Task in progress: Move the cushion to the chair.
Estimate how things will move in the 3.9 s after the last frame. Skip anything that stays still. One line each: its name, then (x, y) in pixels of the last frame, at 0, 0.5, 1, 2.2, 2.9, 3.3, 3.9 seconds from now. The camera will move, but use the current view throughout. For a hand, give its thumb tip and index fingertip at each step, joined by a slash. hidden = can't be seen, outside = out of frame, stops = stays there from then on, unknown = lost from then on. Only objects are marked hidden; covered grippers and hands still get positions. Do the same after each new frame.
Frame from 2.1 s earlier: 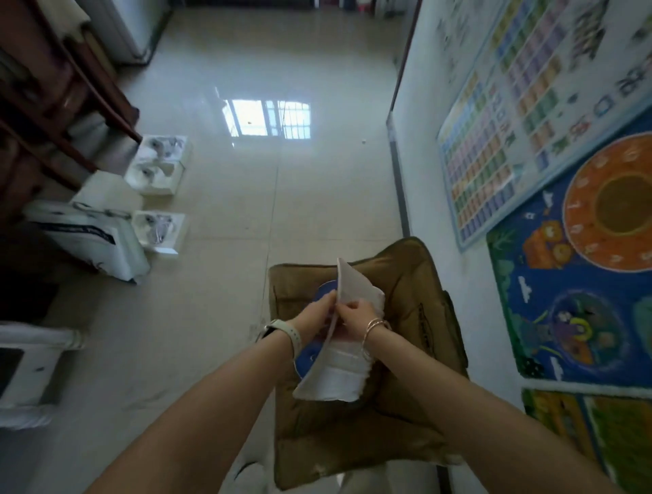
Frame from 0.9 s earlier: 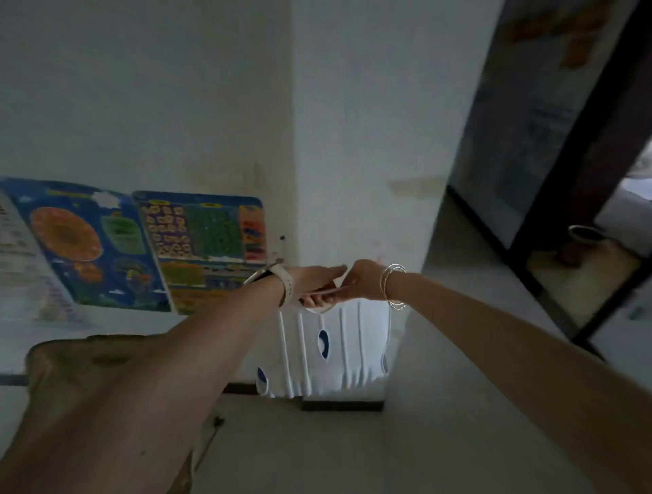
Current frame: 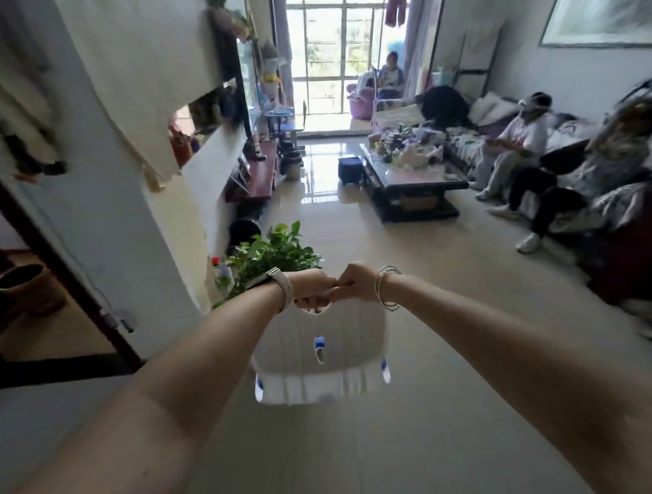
blue and white seat cushion: (321, 351) (353, 234) (348, 178) (320, 119) (312, 104) (307, 100) (299, 107)
left hand: (346, 282)/(325, 295) (365, 184)/(359, 188) (356, 142)/(352, 143) (326, 97)/(323, 96) (314, 87)/(312, 86) (309, 83)/(307, 81) (298, 89)/(297, 88)
right hand: (327, 299)/(352, 301) (359, 189)/(370, 190) (352, 144)/(362, 144) (323, 99)/(327, 99) (313, 87)/(317, 85) (306, 82)/(308, 84) (297, 89)/(297, 91)

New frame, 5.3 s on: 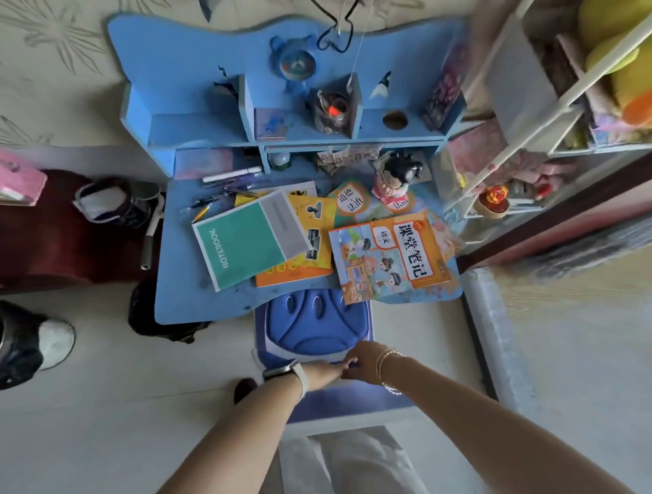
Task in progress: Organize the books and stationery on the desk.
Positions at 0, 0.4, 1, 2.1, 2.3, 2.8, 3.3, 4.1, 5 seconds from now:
green notebook: (251, 239) (251, 239) (254, 244) (390, 257) (394, 263) (355, 269) (278, 235) (271, 225) (276, 232)
orange workbook: (390, 257) (390, 257) (390, 257) (390, 257) (363, 310) (410, 256) (322, 270) hidden (304, 274)
yellow book: (311, 226) (311, 226) (311, 226) (311, 226) (311, 226) (311, 226) (311, 226) (319, 253) (287, 285)
left hand: (347, 369)/(339, 372) (296, 273)/(301, 267) (240, 228)/(229, 214) (378, 227)/(374, 217) (384, 239)/(373, 230) (332, 254)/(320, 243) (285, 267)/(291, 268) (268, 248)/(268, 248) (266, 235)/(257, 242)
right hand: (344, 378)/(349, 376) (327, 266)/(320, 267) (267, 261)/(269, 267) (408, 284)/(400, 290) (403, 279)/(416, 292) (384, 279)/(384, 279) (269, 198)/(272, 191) (275, 196)/(289, 199) (306, 226)/(317, 224)

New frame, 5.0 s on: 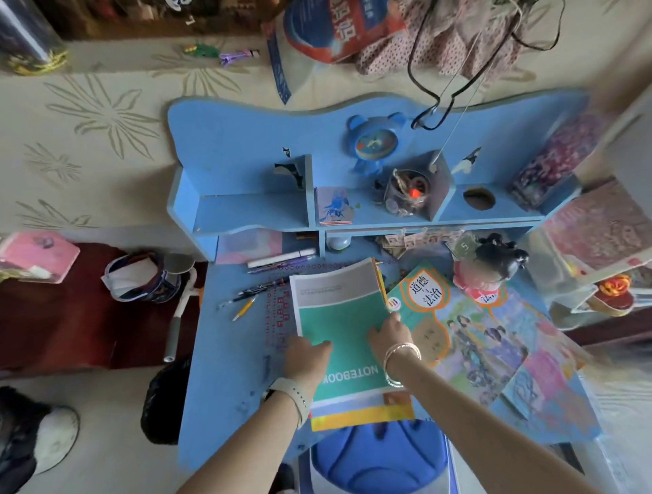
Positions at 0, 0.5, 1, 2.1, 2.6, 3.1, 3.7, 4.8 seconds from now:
green notebook: (341, 341) (343, 345) (326, 357) (311, 304) (320, 317) (323, 361) stops
orange workbook: (382, 405) (357, 421) hidden hidden (327, 282) (320, 285) (324, 295) hidden
yellow book: (357, 418) (337, 426) hidden hidden hidden hidden hidden hidden
white workbook: (359, 274) (361, 273) (350, 273) (320, 249) (334, 263) hidden hidden hidden
textbook with family on cover: (458, 336) (458, 336) (458, 336) (458, 336) (458, 336) (458, 336) (451, 346) (338, 346)
left hand: (328, 344)/(315, 351) (330, 352)/(314, 343) (319, 362)/(308, 335) (292, 302)/(291, 278) (305, 316)/(300, 295) (307, 350)/(300, 354) (437, 351)/(414, 341) (316, 346)/(311, 330)
right hand: (377, 331)/(389, 326) (370, 348)/(389, 341) (353, 353)/(370, 341) (335, 292)/(350, 272) (336, 316)/(349, 300) (334, 342)/(344, 341) (492, 324)/(508, 313) (378, 353)/(381, 349)

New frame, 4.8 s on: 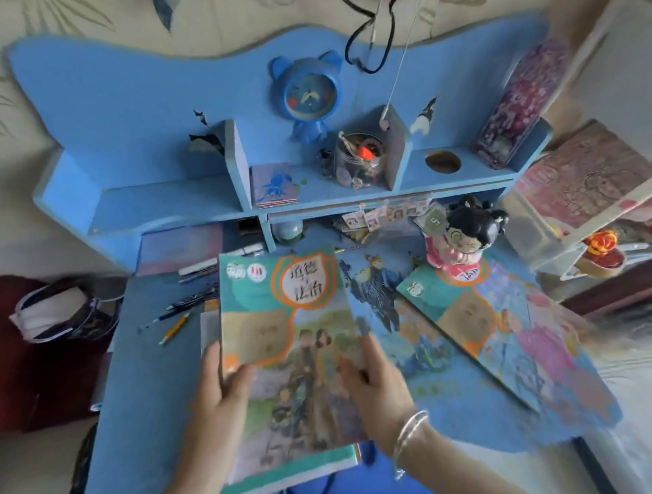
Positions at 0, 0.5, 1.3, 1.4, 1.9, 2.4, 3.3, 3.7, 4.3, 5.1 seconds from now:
white workbook: hidden hidden hidden hidden hidden hidden hidden (293, 183) (286, 244) hidden
textbook with family on cover: (290, 356) (282, 370) (278, 355) (278, 355) (278, 355) (278, 355) hidden hidden hidden hidden
textbook with pink figure on cover: (494, 331) (494, 331) (479, 364) (459, 368) (434, 379) (448, 383) (248, 394) (221, 306) (215, 339) (527, 341)
black-haired doll figurine: (464, 236) (464, 236) (441, 233) (415, 238) (367, 241) stops
left hand: (261, 361)/(252, 341) (323, 344)/(307, 303) (421, 347)/(394, 277) (402, 356)/(387, 282) (427, 436)/(366, 372) (399, 347)/(372, 303) (242, 368)/(236, 369) (218, 331)/(216, 298) (218, 373)/(227, 320) (462, 308)/(454, 314)
right hand: (343, 358)/(348, 353) (426, 311)/(456, 309) (423, 261)/(449, 229) (401, 268)/(426, 229) (365, 279)/(381, 222) (472, 385)/(485, 381) (310, 367)/(325, 365) (304, 313)/(306, 296) (290, 342)/(316, 299) (506, 340)/(508, 340)

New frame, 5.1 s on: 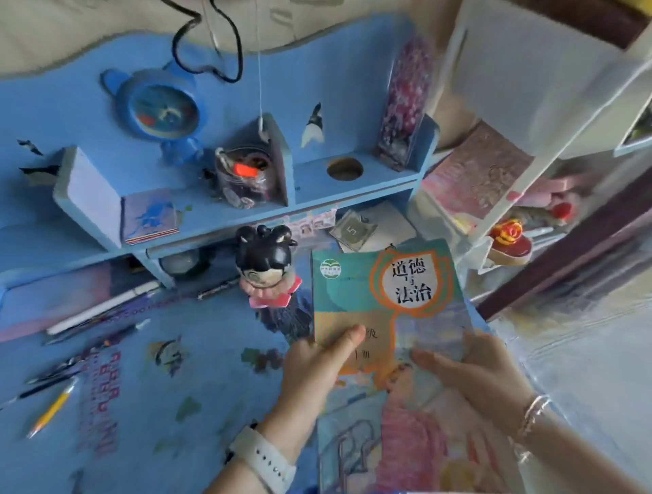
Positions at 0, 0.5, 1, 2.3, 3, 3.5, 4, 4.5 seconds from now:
textbook with pink figure on cover: (402, 372) (389, 276) (400, 269) (398, 263) stops
short yellow pen: (53, 407) (53, 407) (53, 407) (84, 396) (136, 398) (142, 388) (135, 397) (131, 397)
thin black pen: (36, 390) (36, 390) (36, 390) (36, 390) (61, 390) (134, 382) (139, 391) (132, 402)
blue patterned pen: (97, 346) (97, 346) (97, 346) (97, 346) (97, 346) (97, 346) (116, 350) (145, 403)
white marker: (102, 308) (102, 308) (102, 308) (102, 308) (102, 308) (102, 308) (102, 308) (127, 295)
left hand: (364, 328)/(360, 335) (364, 245)/(349, 258) (352, 246)/(340, 269) (64, 416)/(50, 418) (37, 417)/(30, 409) (95, 414)/(85, 413) (90, 391)/(74, 390) (115, 325)/(103, 304)
right hand: (409, 358)/(413, 357) (395, 254)/(421, 255) (395, 249)/(415, 227) (113, 394)/(94, 390) (147, 376)/(113, 375) (153, 375)/(121, 372) (157, 374)/(123, 371) (149, 373)/(119, 369)

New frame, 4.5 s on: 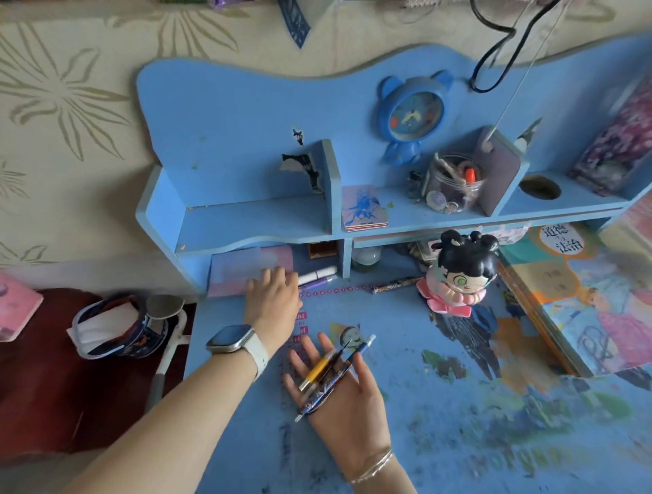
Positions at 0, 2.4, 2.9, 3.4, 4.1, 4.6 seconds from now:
blue patterned pen: (336, 379) hidden (377, 330) (374, 332) (191, 202) (210, 221)
white marker: (311, 276) (347, 345) (343, 353) (351, 335) (185, 203) (201, 211)
purple pen: (316, 283) (347, 361) (358, 341) (357, 348) hidden hidden
black and gold pen: (395, 285) hidden (370, 350) (366, 359) (207, 211) hidden
left hand: (298, 301)/(290, 280) (333, 377)/(324, 374) (336, 360)/(332, 331) (342, 363)/(356, 334) (209, 275)/(250, 259) (215, 263)/(237, 258)

